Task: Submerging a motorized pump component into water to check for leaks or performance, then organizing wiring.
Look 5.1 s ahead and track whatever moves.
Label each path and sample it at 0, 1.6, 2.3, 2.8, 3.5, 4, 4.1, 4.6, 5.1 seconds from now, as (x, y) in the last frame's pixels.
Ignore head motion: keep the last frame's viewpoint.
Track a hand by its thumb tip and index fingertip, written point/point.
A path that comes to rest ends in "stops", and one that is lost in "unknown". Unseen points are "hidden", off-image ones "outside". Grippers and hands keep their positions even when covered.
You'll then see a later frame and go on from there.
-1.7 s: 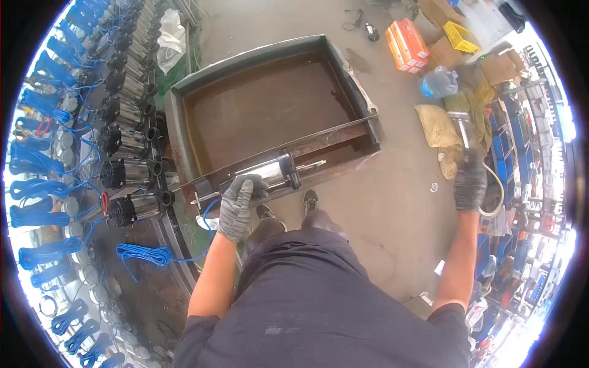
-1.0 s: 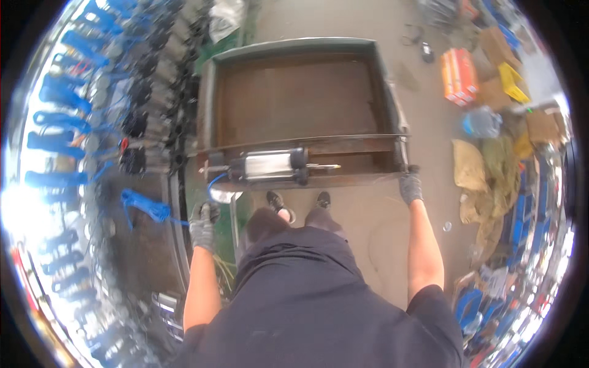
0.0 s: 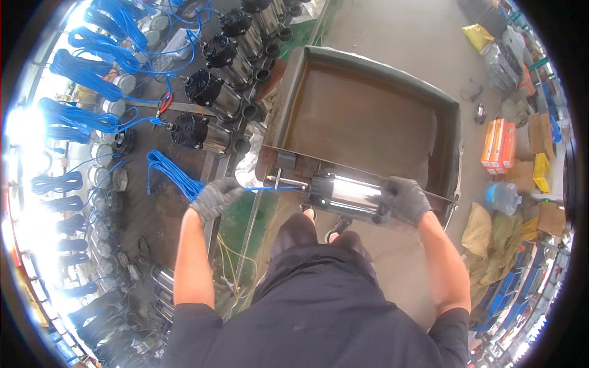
steel and black pump motor: (352, 196) (360, 138) (365, 139) stops
coiled blue power cable: (177, 177) (214, 170) (205, 163) stops
metal T-handle wrench: (283, 180) (321, 126) stops
left hand: (243, 191)/(239, 188) (306, 139)/(300, 139) (302, 134)/(295, 134) stops
right hand: (384, 196)/(389, 198) (381, 146)/(383, 142) (384, 241)/(369, 213) (386, 267)/(371, 241) (390, 264)/(381, 246) (437, 169)/(438, 178) stops

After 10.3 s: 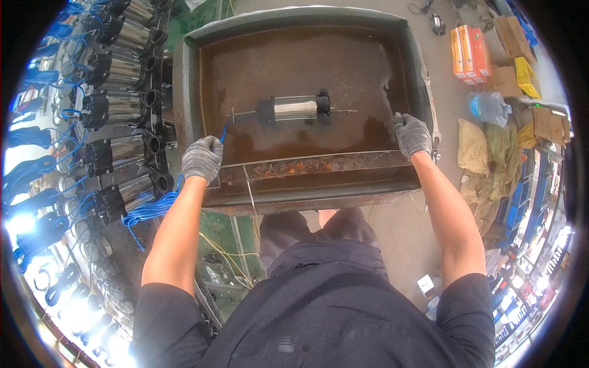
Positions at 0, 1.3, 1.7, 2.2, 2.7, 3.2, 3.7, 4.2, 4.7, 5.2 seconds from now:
steel and black pump motor: (294, 108) (310, 110) (306, 117) (295, 122) (299, 123) (309, 114) (314, 164) (292, 197) (291, 195) (298, 185)
metal T-handle wrench: (239, 114) hidden hidden hidden hidden (243, 102) (232, 183) (224, 213) (220, 207) (236, 186)
thin metal air valve stem: (347, 110) (347, 112) (344, 123) (332, 134) (337, 135) (371, 134) (401, 181) (373, 199) (369, 202) hidden
left hand: (217, 140)/(213, 143) (320, 104)/(304, 111) (304, 113)/(294, 113) (289, 127)/(284, 119) (295, 127)/(286, 120) (314, 120)/(299, 106) (335, 177)/(305, 159) (348, 200)/(328, 196) (334, 197)/(314, 192) (220, 182)/(218, 184)
right hand: (398, 114)/(401, 120) (399, 113)/(396, 122) (397, 113)/(394, 123) (397, 113)/(394, 122) (397, 113)/(395, 124) (397, 114)/(395, 120) (396, 111)/(395, 117) (395, 110)/(396, 115) (398, 106)/(399, 110) (331, 177)/(337, 165)

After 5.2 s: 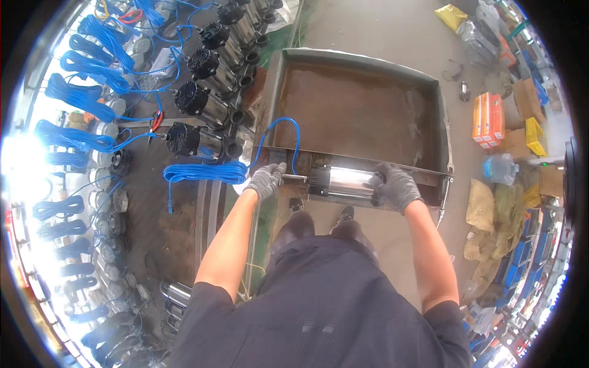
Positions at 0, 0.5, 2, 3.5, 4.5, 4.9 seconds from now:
metal T-handle wrench: (291, 177) (288, 177) (289, 176) (287, 176) (275, 157) (280, 158)
left hand: (283, 165)/(276, 170) (283, 169)/(279, 162) (284, 183)/(285, 172) (284, 180)/(284, 166) (262, 153)/(267, 163) (265, 154)/(271, 166)

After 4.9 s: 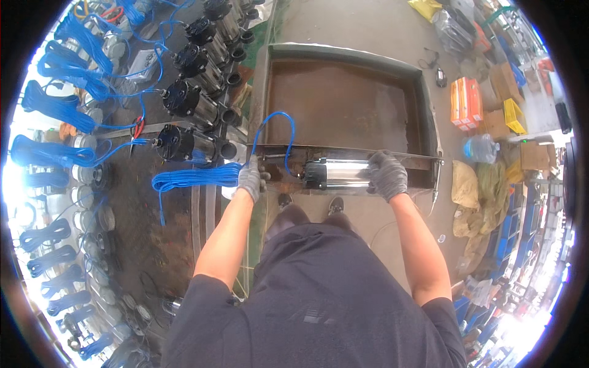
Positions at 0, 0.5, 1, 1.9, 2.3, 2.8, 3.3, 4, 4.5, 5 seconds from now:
steel and black pump motor: (344, 174) (338, 170) (331, 171) (330, 168) (330, 168) (330, 167) (331, 166) (338, 167) (330, 168) (330, 168)
thin metal air valve stem: hidden (393, 176) (379, 180) (382, 178) (384, 178) (378, 178) (380, 177) (387, 173) (417, 178) hidden
left hand: (255, 154)/(261, 166) (311, 186)/(306, 166) (311, 189)/(308, 165) stops
right hand: (372, 162)/(371, 163) (396, 158)/(397, 158) (380, 175)/(378, 187) (384, 172)/(376, 171) (383, 187)/(379, 184) (375, 178)/(381, 186) (384, 175)/(377, 168) (384, 175)/(379, 166) (424, 182)/(424, 181) (427, 183)/(430, 180)

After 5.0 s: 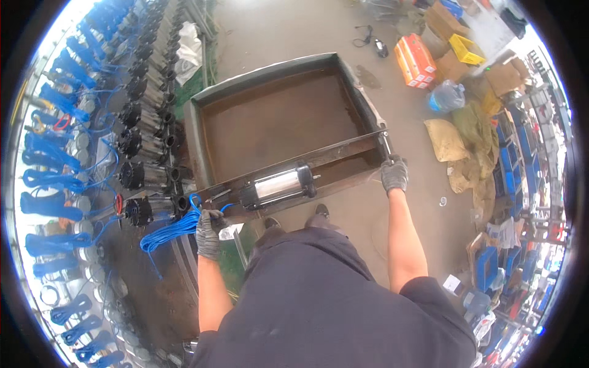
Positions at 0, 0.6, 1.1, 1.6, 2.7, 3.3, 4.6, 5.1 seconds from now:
steel and black pump motor: (278, 186) (301, 176) (318, 172) (319, 171) (285, 182) (318, 169) (299, 173) (288, 178)
coiled blue power cable: (169, 233) (157, 243) (167, 247) (164, 249) (143, 251) (152, 257) (159, 247) (144, 294)
left hand: (202, 211)/(214, 216) (182, 203)/(192, 207) (227, 188)/(246, 181) (230, 188)/(249, 185) (167, 215)/(183, 208) (227, 192)/(245, 190) (204, 228)/(211, 229) (186, 268)/(188, 265)
right hand: (384, 161)/(387, 157) (337, 164)/(336, 158) (340, 166)/(341, 162) (341, 166)/(340, 162) (323, 171)/(321, 162) (338, 167)/(339, 163) (323, 157)/(324, 151) (310, 167)/(301, 160)

